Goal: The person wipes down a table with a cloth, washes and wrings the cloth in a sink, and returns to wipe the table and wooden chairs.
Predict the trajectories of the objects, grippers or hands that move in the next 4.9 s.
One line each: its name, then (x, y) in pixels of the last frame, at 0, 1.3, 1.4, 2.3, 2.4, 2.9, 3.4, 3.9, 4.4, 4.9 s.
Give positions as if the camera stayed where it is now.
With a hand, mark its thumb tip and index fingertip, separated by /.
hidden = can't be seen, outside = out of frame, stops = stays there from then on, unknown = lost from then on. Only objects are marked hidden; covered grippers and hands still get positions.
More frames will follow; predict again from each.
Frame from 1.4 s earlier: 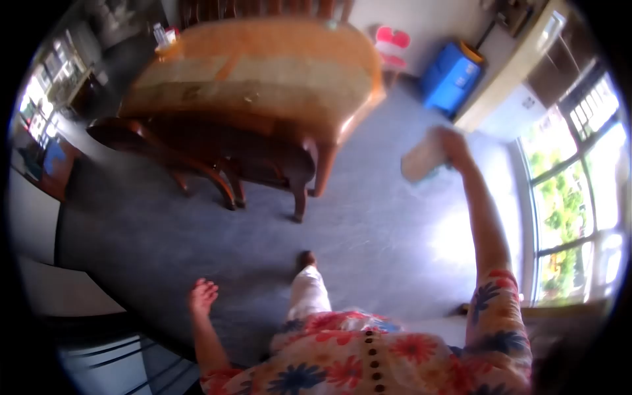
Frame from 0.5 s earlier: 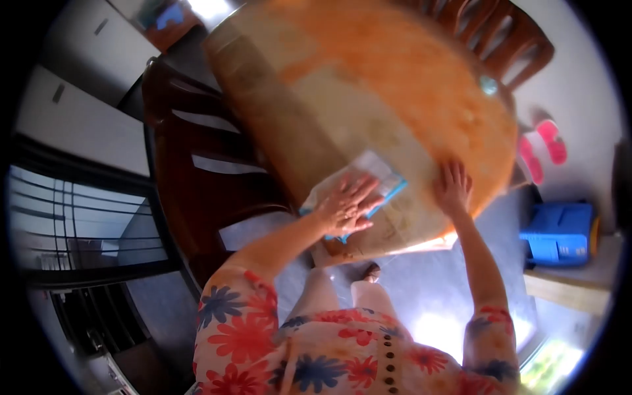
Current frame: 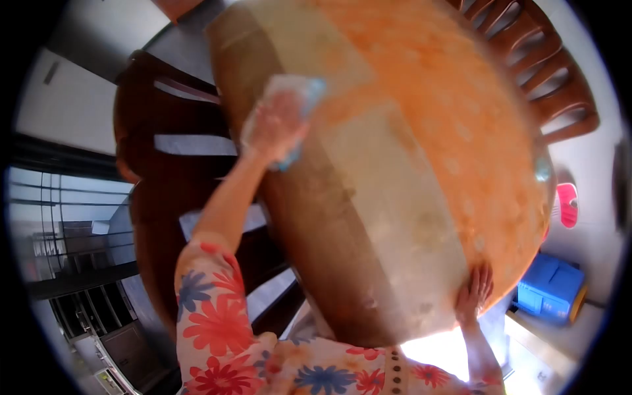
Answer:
white cloth with blue trim: (283, 117) (441, 164) (455, 126) (247, 118) (258, 143) (350, 325) (433, 268) (502, 184) (527, 232) (509, 238)
left hand: (304, 126)/(300, 99) (452, 177)/(463, 163) (470, 134)/(474, 121) (250, 106)/(238, 95) (263, 139)/(253, 123) (383, 336)/(373, 325) (414, 268)/(415, 247) (366, 259)/(359, 237) (367, 259)/(361, 236) (361, 255)/(353, 234)

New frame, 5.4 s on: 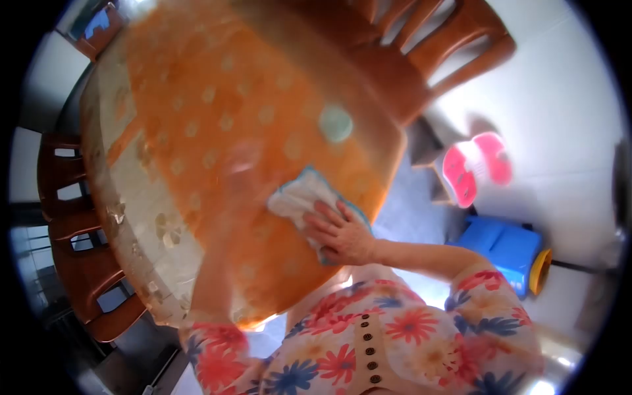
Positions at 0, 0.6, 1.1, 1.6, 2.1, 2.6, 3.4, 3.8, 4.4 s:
white cloth with blue trim: (314, 207) (317, 141) (316, 157) (339, 181) (314, 147) (295, 122) (310, 153) (245, 269) (319, 157)
small pale green jar: (336, 123) (249, 203) (413, 327) (513, 262) (531, 264) (528, 263) hidden hidden hidden
left hand: (275, 173)/(262, 141) (245, 204)/(230, 197) (413, 333)/(409, 328) (513, 267)/(515, 262) (528, 268)/(531, 263) (519, 264)/(521, 261) (304, 274)/(295, 297) (307, 277)/(295, 298) (304, 282)/(291, 298)
right hand: (328, 251)/(311, 230) (349, 158)/(325, 149) (323, 169)/(301, 169) (335, 248)/(315, 254) (331, 262)/(309, 263) (305, 123)/(280, 110) (325, 164)/(298, 174) (263, 279)/(246, 284) (347, 172)/(324, 175)

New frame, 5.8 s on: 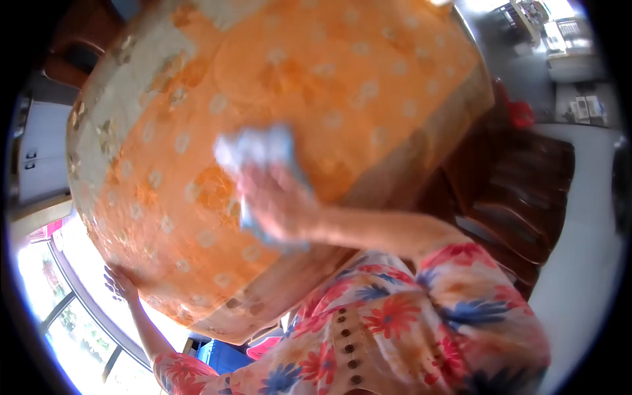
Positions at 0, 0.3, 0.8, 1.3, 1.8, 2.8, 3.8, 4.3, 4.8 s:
white cloth with blue trim: (265, 178) (425, 91) (427, 143) (459, 79) (471, 48) (472, 48) (441, 62) outside outside
orange flower-shaped tray: hidden hidden (420, 1) (420, 1) outside (292, 21) stops
white paper cup: hidden hidden outside outside outside (313, 14) stops
left hand: (114, 266)/(105, 265) (113, 268)/(105, 271) (116, 266)/(104, 269) (336, 24)/(316, 15) outside (274, 46)/(274, 50) (343, 87)/(323, 64) (344, 88)/(317, 70) (344, 94)/(311, 82)
right hand: (272, 195)/(259, 174) (412, 92)/(410, 80) (424, 163)/(420, 142) (454, 92)/(451, 70) (468, 57)/(463, 38) (468, 56)/(468, 33) (450, 82)/(437, 63) outside outside

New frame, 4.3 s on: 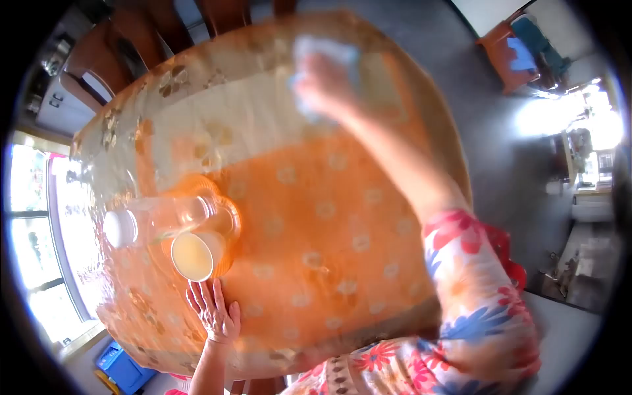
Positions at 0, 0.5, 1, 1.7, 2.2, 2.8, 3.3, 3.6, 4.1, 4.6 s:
white cloth with blue trim: (324, 74) (369, 35) (307, 34) (452, 182) (329, 327) (285, 203) (236, 125) (253, 53) (446, 152) (298, 325)
right hand: (303, 83)/(311, 66) (344, 29)/(353, 19) (285, 33)/(294, 20) (438, 164)/(453, 152) (315, 345)/(307, 327) (276, 225)/(266, 195) (223, 142)/(213, 119) (240, 57)/(245, 42) (432, 142)/(442, 128) (285, 341)/(280, 324)

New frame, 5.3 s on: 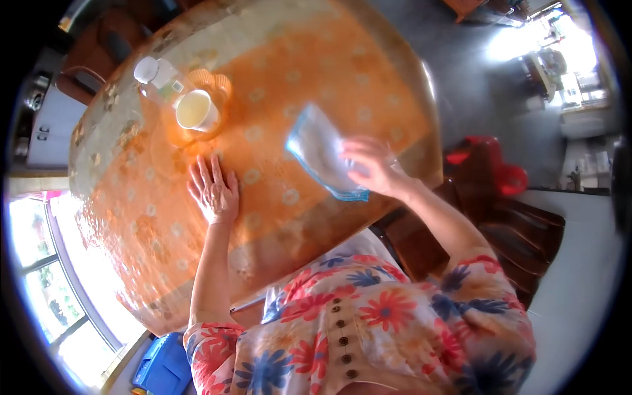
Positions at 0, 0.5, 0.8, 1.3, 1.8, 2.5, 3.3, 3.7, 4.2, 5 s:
white cloth with blue trim: (324, 154) (338, 150) (393, 59) (393, 140) (383, 166) (362, 43) outside (235, 4) (280, 58) (274, 156)
right hand: (358, 170)/(351, 155) (329, 185)/(321, 152) (372, 57)/(377, 43) (383, 161)/(385, 141) (374, 190)/(374, 166) (347, 58)/(348, 42) outside (231, 12)/(229, 7) (273, 82)/(264, 64) (273, 189)/(262, 164)

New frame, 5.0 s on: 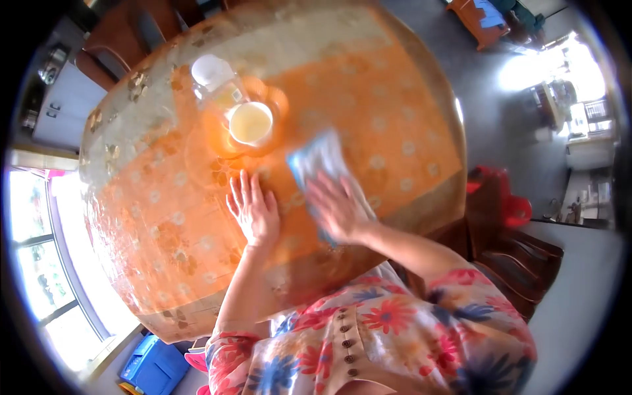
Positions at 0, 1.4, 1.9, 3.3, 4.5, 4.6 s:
white cloth with blue trim: (326, 183) (397, 186) (396, 187) (319, 173) (161, 65) (128, 98)
orange flower-shaped tray: (243, 118) (378, 71) (406, 69) (404, 78) stops
white paper cup: (250, 123) (402, 73) (431, 73) (427, 78) stops
clear bottle with white cap: (219, 85) (395, 29) (432, 36) (423, 45) stops
left hand: (265, 194)/(252, 175) (371, 83)/(367, 79) (400, 94)/(390, 83) (349, 178)/(338, 151) (177, 49)/(168, 44) (139, 83)/(130, 81)
right hand: (321, 214)/(313, 189) (391, 214)/(388, 190) (411, 203)/(409, 183) (424, 149)/(429, 128) stops

